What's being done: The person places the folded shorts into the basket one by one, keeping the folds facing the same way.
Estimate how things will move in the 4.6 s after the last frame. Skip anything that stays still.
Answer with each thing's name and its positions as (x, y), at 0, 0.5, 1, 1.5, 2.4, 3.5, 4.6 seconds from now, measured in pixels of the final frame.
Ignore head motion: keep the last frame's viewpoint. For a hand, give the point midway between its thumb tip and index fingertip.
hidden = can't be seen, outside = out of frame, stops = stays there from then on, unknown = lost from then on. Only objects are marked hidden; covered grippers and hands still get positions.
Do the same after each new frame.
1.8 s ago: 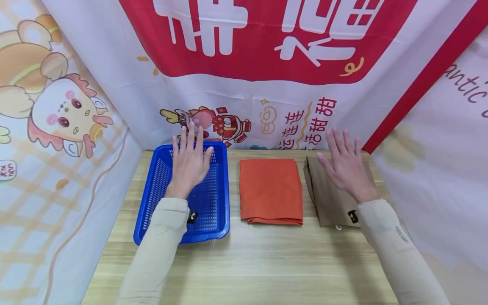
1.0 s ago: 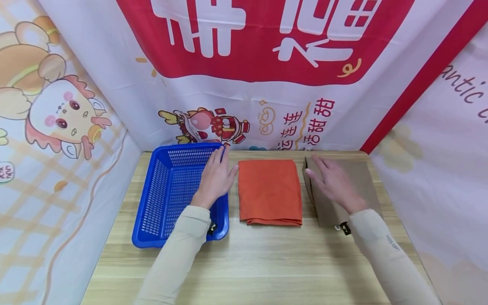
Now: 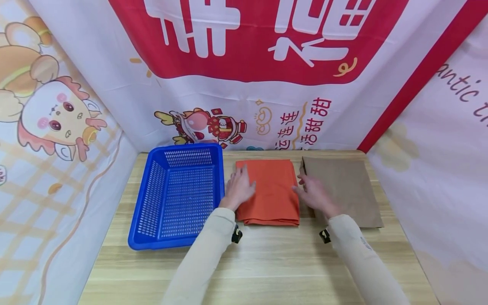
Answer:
folded orange shorts: (267, 192) (267, 192) (266, 192) (267, 193) (271, 199) (270, 188) (260, 173)
left hand: (247, 171) (248, 181) (245, 187) (241, 188) (246, 195) (241, 179) (230, 160)
right hand: (290, 182) (289, 186) (287, 190) (285, 191) (284, 195) (285, 180) (276, 163)

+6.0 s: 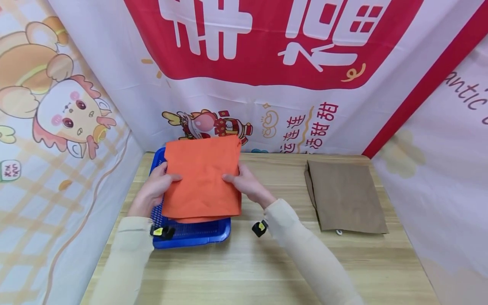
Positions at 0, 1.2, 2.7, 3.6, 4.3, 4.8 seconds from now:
folded orange shorts: (202, 178) (188, 191) (191, 198) stops
left hand: (177, 169) (159, 182) (170, 193) (180, 206) (183, 194) (195, 189)
right hand: (221, 170) (204, 185) (203, 209) (205, 210) (202, 204) (218, 198)

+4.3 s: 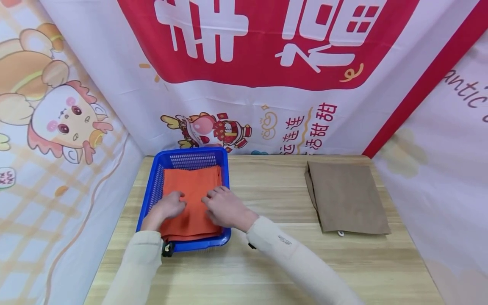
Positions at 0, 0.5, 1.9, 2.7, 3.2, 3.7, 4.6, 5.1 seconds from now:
folded khaki shorts: (346, 197) (346, 197) (346, 197) (346, 197) (346, 197) (346, 198) (334, 202) (320, 206)
left hand: (182, 197) (194, 192) (252, 200) (275, 212) (282, 222) (286, 222) (283, 217) (279, 214)
right hand: (202, 207) (217, 200) (290, 199) (334, 198) (359, 199) (366, 199) (351, 205) (336, 207)

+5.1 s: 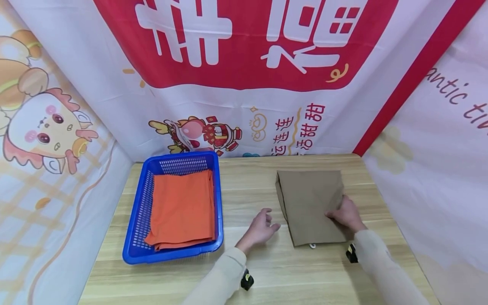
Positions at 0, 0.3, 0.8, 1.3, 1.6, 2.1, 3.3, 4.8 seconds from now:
folded khaki shorts: (312, 207) (304, 210) (298, 213) (294, 217) (292, 217) (292, 214) (285, 195) (227, 188)
left hand: (271, 216) (271, 215) (272, 217) (274, 220) (275, 218) (272, 213) (258, 191) (203, 186)
right hand: (328, 207) (320, 209) (311, 215) (308, 212) (307, 209) (306, 205) (302, 185) (245, 174)

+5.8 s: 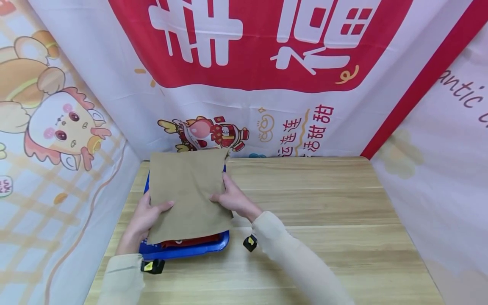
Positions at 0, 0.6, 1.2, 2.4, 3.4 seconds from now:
folded khaki shorts: (189, 196) (183, 201) (183, 203) (185, 206) (187, 207)
left hand: (167, 194) (162, 198) (163, 201) (168, 211) (173, 222)
right hand: (211, 182) (206, 187) (207, 195) (202, 217) (204, 225)

